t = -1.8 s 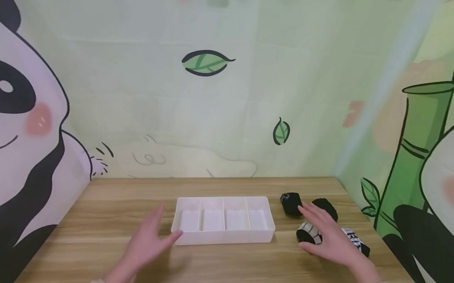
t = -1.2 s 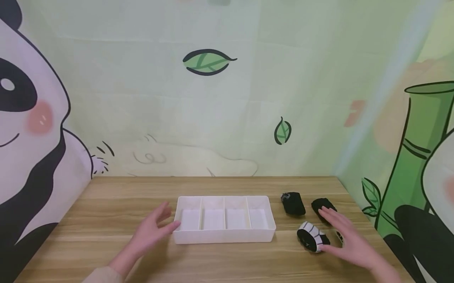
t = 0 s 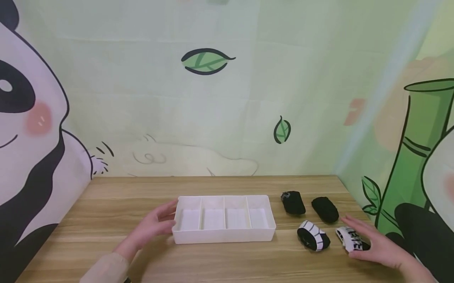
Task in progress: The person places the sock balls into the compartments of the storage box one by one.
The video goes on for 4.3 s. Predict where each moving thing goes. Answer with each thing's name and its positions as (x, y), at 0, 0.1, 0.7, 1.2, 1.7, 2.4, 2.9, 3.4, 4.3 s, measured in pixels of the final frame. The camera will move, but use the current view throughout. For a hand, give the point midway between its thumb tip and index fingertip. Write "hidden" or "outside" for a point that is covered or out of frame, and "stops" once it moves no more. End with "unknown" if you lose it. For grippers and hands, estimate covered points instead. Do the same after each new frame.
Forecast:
white and black lettered sock ball: (353, 240) (353, 240) (353, 240) (351, 240) (350, 240) (350, 238) (352, 234) (347, 224) (316, 212)
right hand: (332, 228) (332, 228) (332, 228) (330, 228) (329, 231) (329, 229) (332, 224) (327, 215) (300, 205)

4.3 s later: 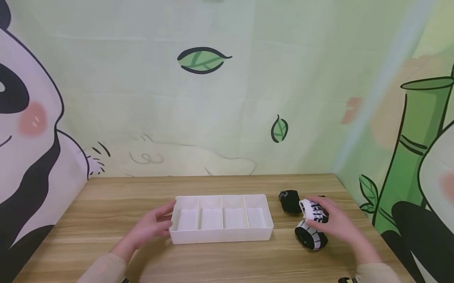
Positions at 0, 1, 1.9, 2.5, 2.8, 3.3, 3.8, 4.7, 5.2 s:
white and black lettered sock ball: (314, 211) (286, 208) (266, 203) (260, 203) (256, 206) (257, 216) stops
right hand: (297, 204) (272, 201) (254, 196) (250, 196) (248, 197) (247, 199) (257, 198) (285, 204) (294, 214)

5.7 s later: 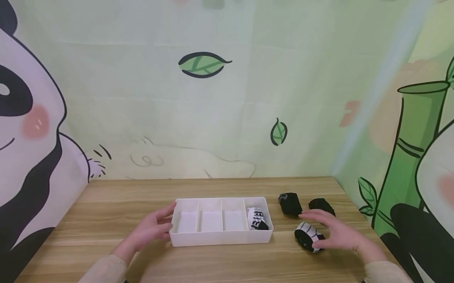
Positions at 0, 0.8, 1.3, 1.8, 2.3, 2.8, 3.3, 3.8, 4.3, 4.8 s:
black and white grid-patterned sock ball: (310, 237) (310, 237) (311, 239) (310, 239) (309, 238) (308, 237) (302, 227) (297, 220) (292, 214) (276, 213)
right hand: (296, 223) (296, 229) (295, 230) (295, 231) (294, 231) (292, 230) (287, 220) (283, 212) (279, 207) (263, 208)

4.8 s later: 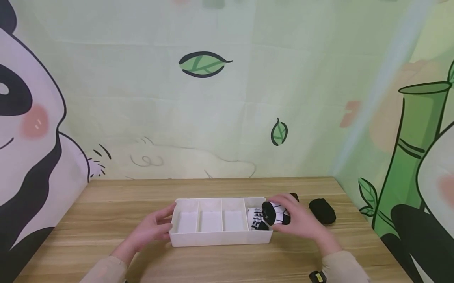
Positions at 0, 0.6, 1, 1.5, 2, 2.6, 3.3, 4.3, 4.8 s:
black and white grid-patterned sock ball: (276, 214) (256, 214) (245, 212) (236, 211) (232, 211) (232, 217) stops
right hand: (264, 208) (246, 208) (237, 206) (228, 205) (225, 205) (226, 205) (240, 202) (284, 195) (303, 193)

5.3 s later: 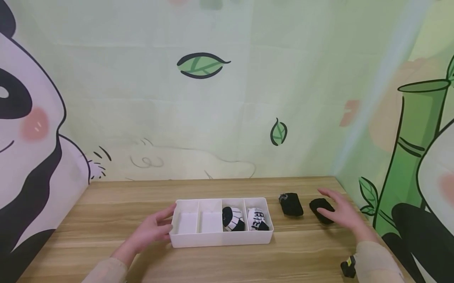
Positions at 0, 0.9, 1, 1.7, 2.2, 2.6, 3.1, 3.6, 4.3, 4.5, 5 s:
right hand: (309, 195) (308, 203) (308, 204) (308, 206) (307, 208) (309, 210) (307, 210) (305, 210) (303, 210) (304, 210) (302, 204)

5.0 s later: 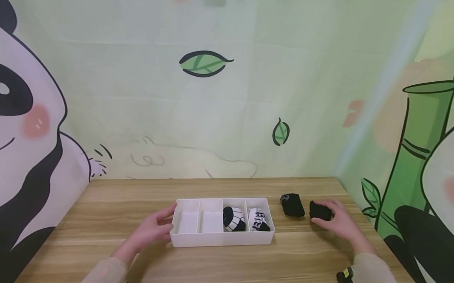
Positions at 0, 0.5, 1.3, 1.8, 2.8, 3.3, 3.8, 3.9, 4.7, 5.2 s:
plain black sock ball: (321, 211) (308, 207) (281, 203) (264, 205) (242, 209) (228, 208) (218, 210) (217, 210) (211, 218) (211, 221)
right hand: (303, 205) (294, 201) (266, 200) (253, 203) (232, 208) (219, 207) (209, 208) (208, 208) (205, 207) (217, 206)

